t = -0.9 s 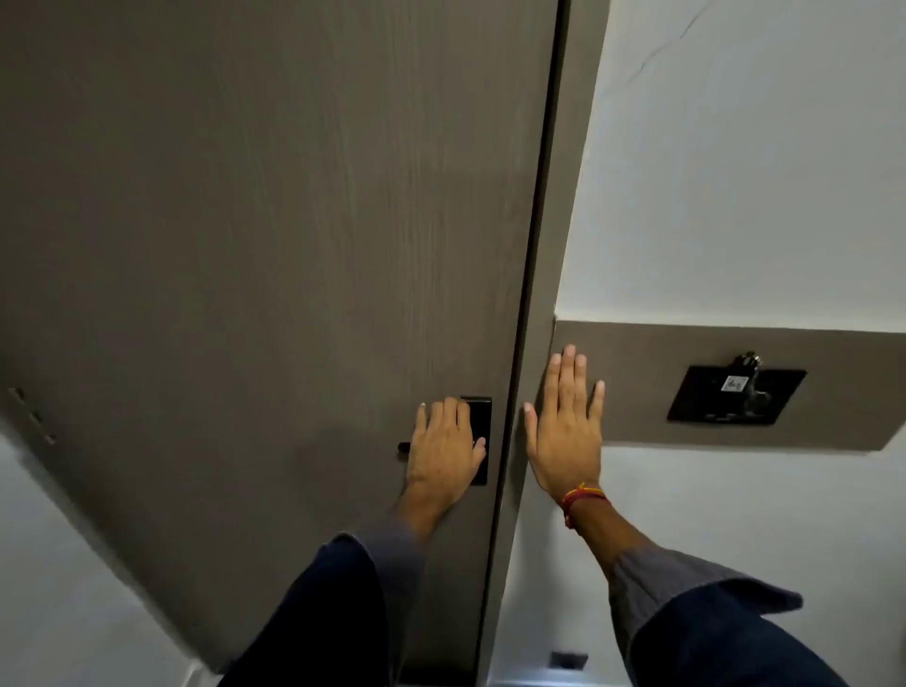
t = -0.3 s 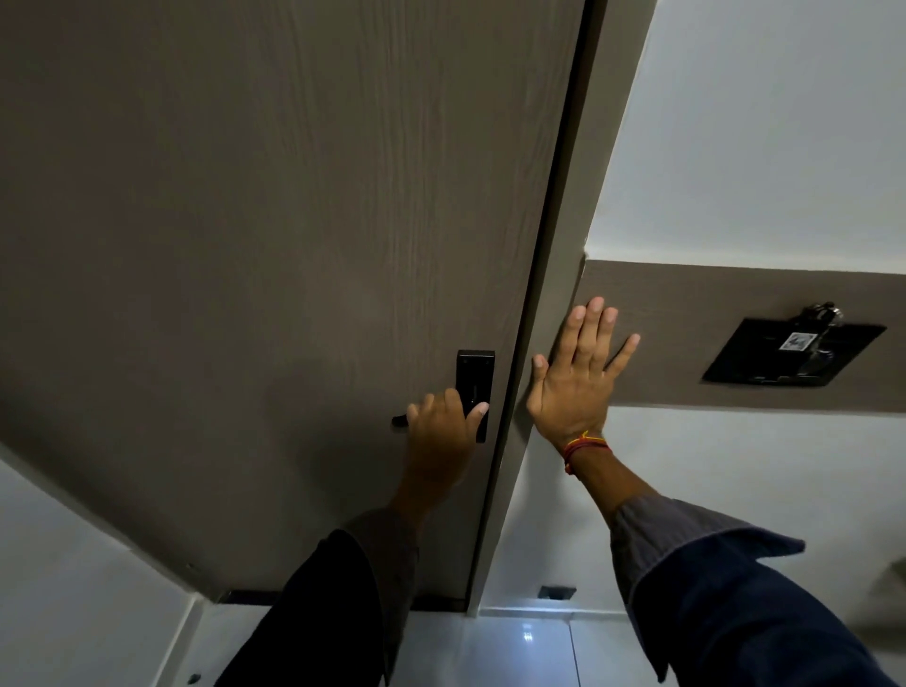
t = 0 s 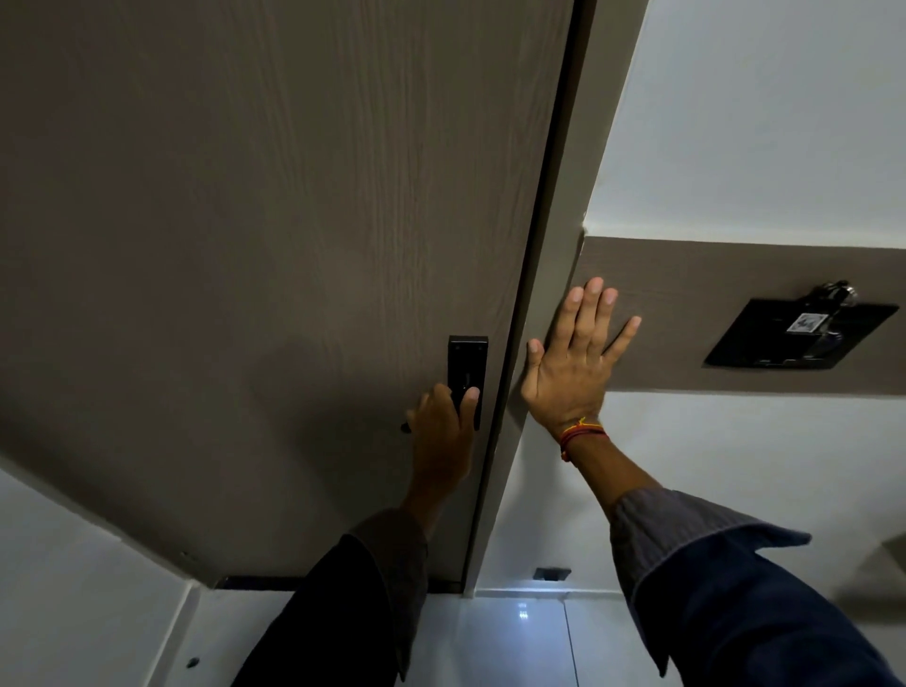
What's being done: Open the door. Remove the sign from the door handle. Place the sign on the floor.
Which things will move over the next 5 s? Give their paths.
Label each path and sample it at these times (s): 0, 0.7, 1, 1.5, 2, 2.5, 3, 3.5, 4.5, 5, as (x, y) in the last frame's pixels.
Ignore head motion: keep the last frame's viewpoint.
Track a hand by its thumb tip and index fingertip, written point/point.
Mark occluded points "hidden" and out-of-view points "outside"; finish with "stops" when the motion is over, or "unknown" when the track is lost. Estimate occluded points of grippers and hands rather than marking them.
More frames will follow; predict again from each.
brown wooden door: (297, 283) (276, 318) (271, 333) (272, 402) (243, 500) (196, 582) (133, 658) outside hidden hidden
left hand: (467, 390)/(462, 412) (477, 430)/(447, 441) (478, 460)/(430, 461) (470, 520)/(410, 524) (442, 625)/(368, 625) outside outside outside (871, 567)/(861, 557) outside
right hand: (542, 332)/(588, 288) (541, 338)/(583, 291) (541, 350)/(584, 295) (546, 377)/(584, 310) (562, 402)/(591, 332) (563, 404)/(590, 334) outside (329, 580)/(340, 573) outside/(882, 586) outside

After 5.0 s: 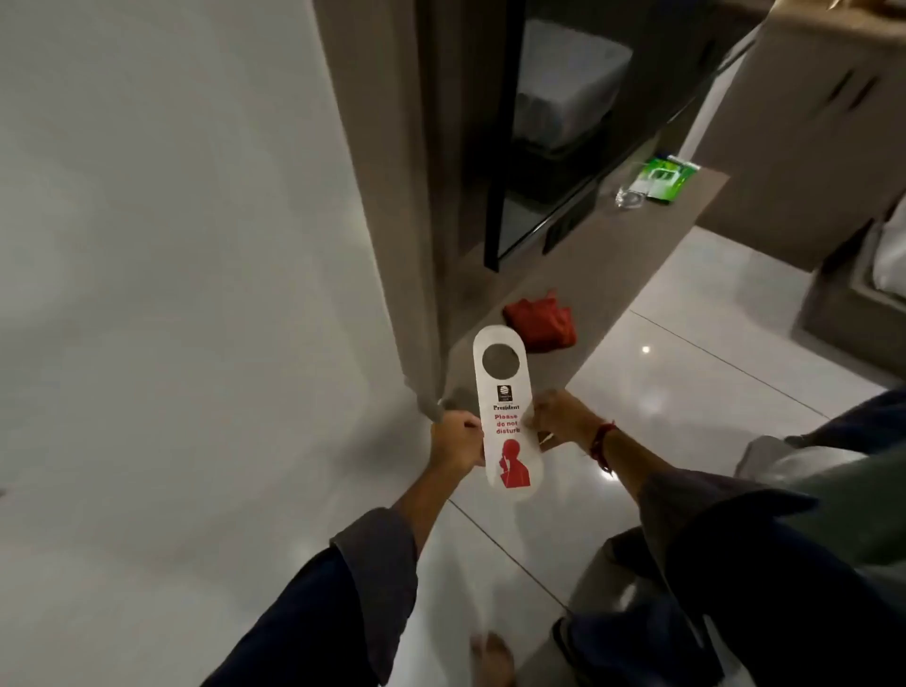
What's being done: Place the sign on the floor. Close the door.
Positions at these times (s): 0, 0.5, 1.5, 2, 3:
white do-not-disturb hanger sign: (507, 412) (501, 371) hidden hidden hidden
left hand: (480, 431)/(485, 437) (484, 393)/(475, 398) outside unknown
right hand: (523, 421)/(519, 412) (512, 387)/(516, 373) outside unknown

